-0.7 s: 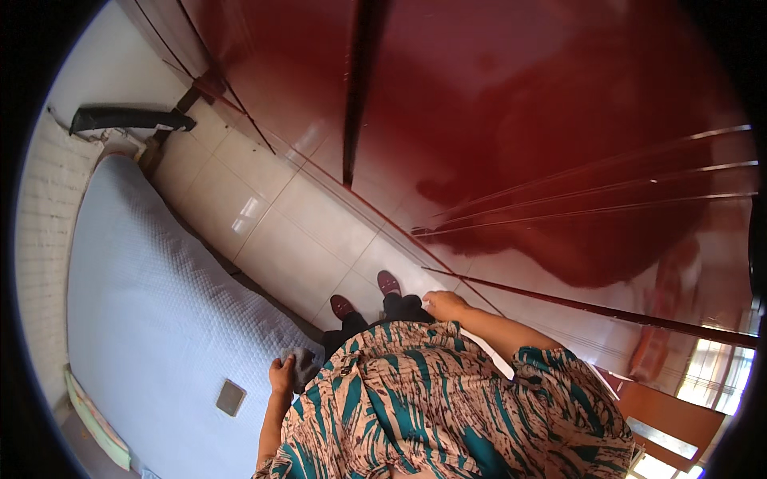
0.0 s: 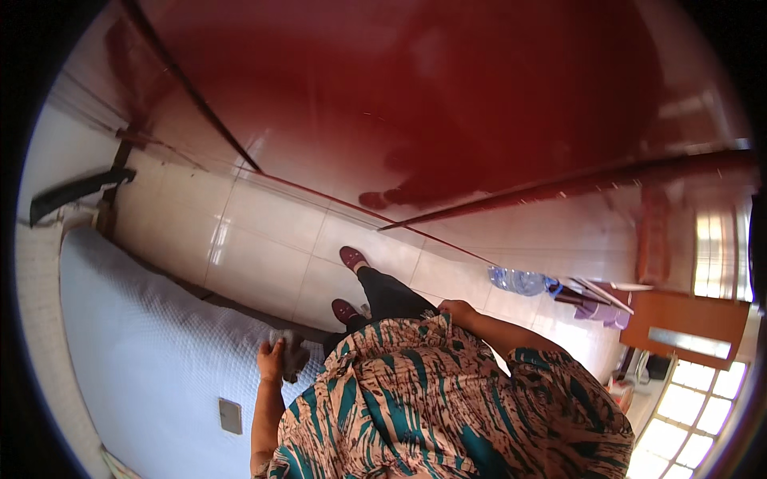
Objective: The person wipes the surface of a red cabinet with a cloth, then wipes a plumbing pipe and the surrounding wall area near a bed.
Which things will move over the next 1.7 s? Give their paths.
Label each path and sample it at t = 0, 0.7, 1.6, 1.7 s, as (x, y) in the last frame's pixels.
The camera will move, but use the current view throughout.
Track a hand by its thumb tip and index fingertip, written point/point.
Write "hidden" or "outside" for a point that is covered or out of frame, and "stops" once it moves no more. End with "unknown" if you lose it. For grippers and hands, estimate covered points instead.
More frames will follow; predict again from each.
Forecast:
gray cleaning cloth: (290, 353) (294, 348) (298, 336) (299, 330)
left hand: (281, 341)/(280, 342) (282, 337)/(282, 341) (294, 334)/(293, 336) (300, 334)/(297, 333)
right hand: (438, 315)/(437, 311) (433, 301)/(435, 295) (544, 226)/(556, 221) (542, 228)/(555, 223)

